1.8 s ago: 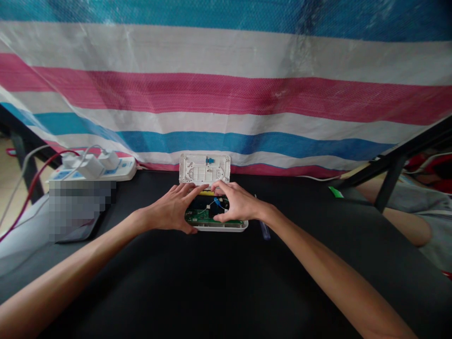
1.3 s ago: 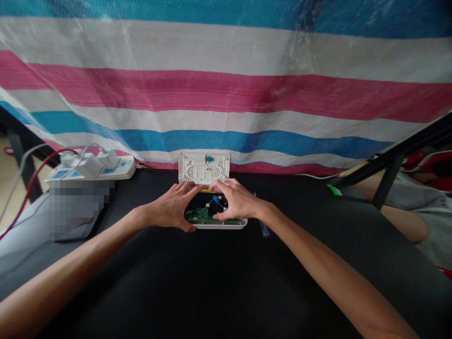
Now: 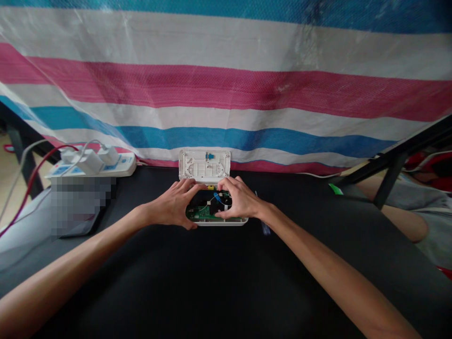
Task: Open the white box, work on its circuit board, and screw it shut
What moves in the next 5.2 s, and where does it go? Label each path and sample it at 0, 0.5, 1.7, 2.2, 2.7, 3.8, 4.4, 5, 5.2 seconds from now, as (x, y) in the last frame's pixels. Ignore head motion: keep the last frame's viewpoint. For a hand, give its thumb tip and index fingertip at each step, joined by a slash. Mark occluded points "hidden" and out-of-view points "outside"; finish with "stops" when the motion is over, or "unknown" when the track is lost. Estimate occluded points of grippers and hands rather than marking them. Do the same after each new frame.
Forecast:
left hand: (194, 226)/(207, 189) (194, 226)/(204, 191) (223, 219)/(220, 194) (221, 217)/(222, 190) (221, 217)/(221, 190) (190, 227)/(202, 181) (188, 228)/(200, 183) stops
right hand: (217, 215)/(218, 191) (215, 215)/(216, 192) (242, 196)/(236, 190) (243, 197)/(235, 193) (242, 198)/(236, 195) (216, 217)/(213, 194) (216, 215)/(221, 194) (216, 213)/(217, 192) (216, 210)/(214, 192)

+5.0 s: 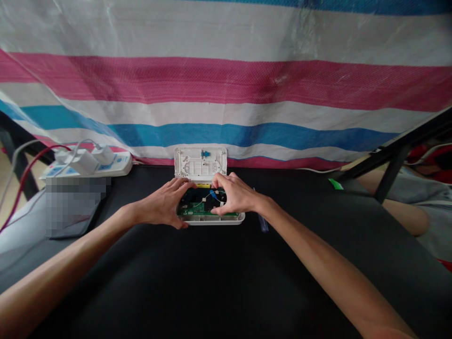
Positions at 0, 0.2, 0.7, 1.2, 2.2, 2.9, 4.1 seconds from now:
white fiber cable with blue connector: (213, 196) (216, 198) (210, 206) stops
right hand: (213, 211)/(214, 189) (213, 208)/(211, 190) (211, 216)/(206, 191) (211, 217)/(205, 193) (203, 216)/(202, 191) (206, 214)/(211, 193) (206, 212)/(212, 191)

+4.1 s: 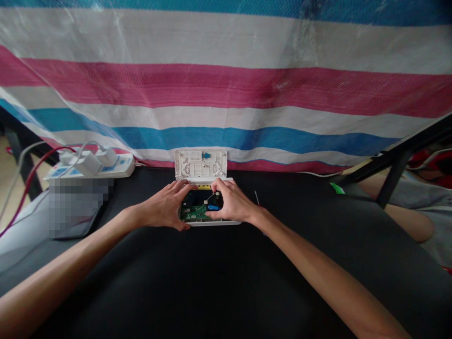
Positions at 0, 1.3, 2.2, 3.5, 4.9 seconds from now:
green circuit board: (204, 205) (204, 205) (207, 203) (211, 200) (212, 200)
left hand: (186, 227)/(199, 189) (187, 226)/(193, 199) (191, 225)/(199, 175) (191, 227)/(195, 177) (192, 228)/(192, 174)
right hand: (207, 214)/(213, 193) (206, 215)/(209, 194) (210, 212)/(217, 191) (214, 211)/(223, 190) (217, 213)/(229, 190)

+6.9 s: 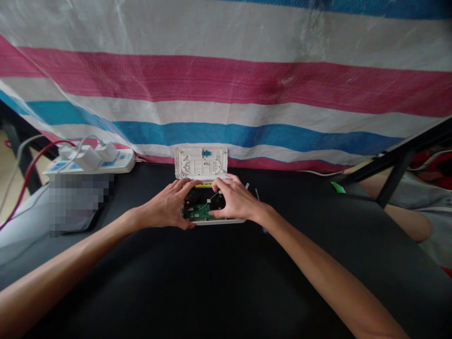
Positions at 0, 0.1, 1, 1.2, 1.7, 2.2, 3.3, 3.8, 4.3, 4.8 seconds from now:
white box lid: (201, 161) (201, 161) (201, 161) (201, 161) (201, 161) (201, 161) (201, 161) (201, 161) (201, 162) (213, 165)
white fiber cable with blue connector: hidden hidden hidden hidden (253, 201) (249, 203) (225, 209) (223, 216) stops
left hand: (191, 225)/(201, 182) (191, 225)/(202, 183) (191, 225)/(202, 186) (195, 224)/(204, 187) (213, 210)/(220, 199) (213, 208)/(219, 198) (198, 200)/(201, 196) (198, 199)/(200, 199) (182, 157)/(176, 150) (181, 152)/(189, 150)
right hand: (210, 213)/(214, 194) (210, 213)/(213, 193) (211, 205)/(213, 191) (229, 189)/(227, 188) (249, 191)/(251, 194) (243, 192)/(248, 200) (229, 192)/(232, 200) (231, 200)/(228, 200) (226, 166)/(226, 168) (242, 166)/(242, 173)

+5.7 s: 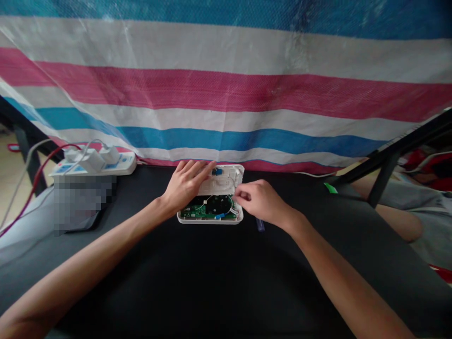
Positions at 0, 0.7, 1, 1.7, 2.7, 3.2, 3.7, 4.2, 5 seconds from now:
white fiber cable with blue connector: (220, 216) (217, 215) (219, 211) (224, 178) (224, 171) (224, 170) (223, 170) stops
left hand: (207, 176)/(216, 164) (197, 172)/(212, 162) (196, 171)/(211, 159) (203, 175)/(214, 160) stops
right hand: (235, 196)/(236, 201) (221, 214)/(221, 215) (221, 212)/(219, 212) (227, 181)/(224, 179) (231, 176)/(229, 176) (230, 176)/(227, 174) (230, 174)/(228, 174) stops

